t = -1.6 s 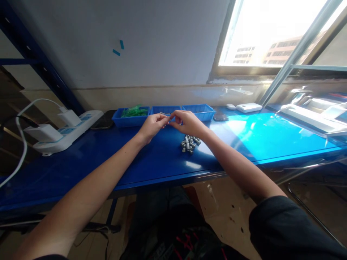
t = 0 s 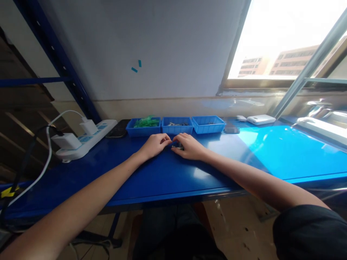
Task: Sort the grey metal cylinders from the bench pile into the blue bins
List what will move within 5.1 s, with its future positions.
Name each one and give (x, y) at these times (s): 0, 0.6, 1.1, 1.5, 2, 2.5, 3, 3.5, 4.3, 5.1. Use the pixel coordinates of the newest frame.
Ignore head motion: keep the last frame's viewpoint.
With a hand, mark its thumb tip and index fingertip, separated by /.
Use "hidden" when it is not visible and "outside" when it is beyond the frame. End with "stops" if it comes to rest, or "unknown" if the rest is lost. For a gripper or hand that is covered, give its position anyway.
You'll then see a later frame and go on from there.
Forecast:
grey metal cylinder: hidden (172, 139) (212, 109) hidden hidden hidden hidden hidden hidden hidden
grey metal cylinder: hidden hidden hidden hidden hidden (175, 134) (208, 108) hidden hidden hidden
left hand: (172, 142)/(170, 144) (177, 139)/(175, 146) (175, 148)/(176, 146) (169, 153)/(167, 152) (175, 143)/(174, 139) (179, 135)/(176, 138) (180, 152)/(178, 150) (176, 134)/(177, 140) (178, 140)/(172, 136) (179, 149)/(179, 149)
right hand: (172, 149)/(172, 144) (174, 144)/(174, 142) (211, 113)/(215, 107) (177, 145)/(176, 136) (196, 116)/(195, 115) (176, 138)/(176, 134) (209, 112)/(208, 110) (178, 135)/(179, 134) (177, 143)/(173, 139) (182, 137)/(179, 133)

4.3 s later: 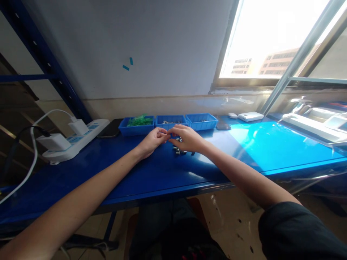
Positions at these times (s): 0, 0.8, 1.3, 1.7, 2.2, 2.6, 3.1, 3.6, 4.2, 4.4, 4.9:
left hand: (172, 137)/(166, 133) (173, 145)/(173, 146) (173, 143)/(178, 139) (171, 145)/(172, 142) (171, 134)/(172, 135) (175, 142)/(176, 142) (169, 142)/(170, 140) (173, 132)/(173, 137) (173, 141)/(173, 140) stops
right hand: (170, 140)/(167, 137) (176, 134)/(173, 130) (195, 109)/(195, 105) (172, 140)/(175, 136) (173, 131)/(174, 131) (187, 124)/(188, 120) (174, 141)/(172, 137) (175, 131)/(175, 129) (177, 136)/(176, 131) (177, 139)/(176, 140) (177, 137)/(177, 137)

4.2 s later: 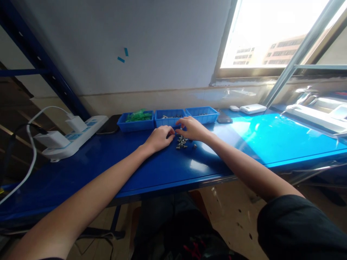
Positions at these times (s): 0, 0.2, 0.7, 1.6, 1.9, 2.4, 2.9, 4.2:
grey metal cylinder: hidden hidden hidden (171, 127) (200, 96) hidden hidden hidden
left hand: (173, 136)/(173, 135) (171, 135)/(173, 134) (173, 136)/(174, 134) (170, 128)/(171, 128) (180, 140)/(175, 140) (170, 141)/(169, 142) (172, 138)/(171, 137) (173, 136)/(171, 134)
right hand: (176, 131)/(176, 126) (177, 134)/(176, 134) (177, 131)/(177, 132) (172, 132)/(172, 131) (201, 103)/(201, 100) (173, 137)/(171, 132) (172, 140)/(172, 137) (172, 139)/(172, 137)

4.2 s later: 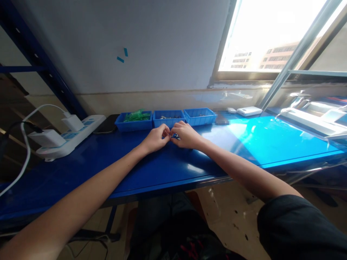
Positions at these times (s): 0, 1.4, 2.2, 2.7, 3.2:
grey metal cylinder: (171, 134) (201, 94) hidden hidden hidden
left hand: (172, 136)/(169, 135) (176, 135)/(178, 129) (175, 127)/(173, 133) (178, 142)/(180, 139) (115, 129)/(110, 134)
right hand: (171, 140)/(171, 137) (201, 100)/(199, 98) (172, 130)/(171, 128) (192, 117)/(193, 114) (173, 134)/(173, 128)

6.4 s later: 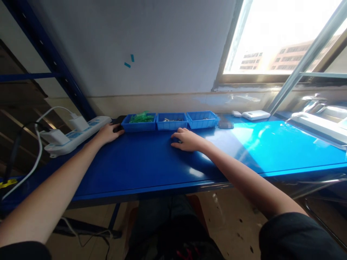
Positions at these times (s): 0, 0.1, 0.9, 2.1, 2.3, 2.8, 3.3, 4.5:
right hand: (172, 145)/(171, 138) (172, 145)/(171, 138) (174, 143)/(171, 136) (187, 122)/(186, 118) (174, 137)/(172, 134) (200, 113)/(201, 108) (176, 130)/(172, 128) (191, 109)/(190, 108)

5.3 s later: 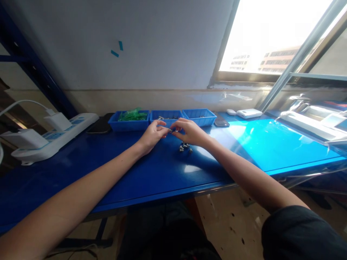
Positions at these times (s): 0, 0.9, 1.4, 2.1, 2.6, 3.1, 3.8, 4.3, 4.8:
left hand: (171, 130)/(166, 125) (176, 141)/(177, 142) (183, 146)/(180, 143) (173, 127)/(167, 125) (183, 149)/(185, 145) (174, 140)/(172, 142) (180, 145)/(181, 143) (176, 130)/(174, 136) (184, 147)/(188, 143)
right hand: (173, 133)/(170, 130) (182, 133)/(180, 130) (206, 101)/(200, 96) (174, 134)/(171, 132) (200, 112)/(203, 109) (185, 145)/(183, 145) (203, 105)/(203, 103) (176, 132)/(175, 133) (196, 115)/(197, 112)

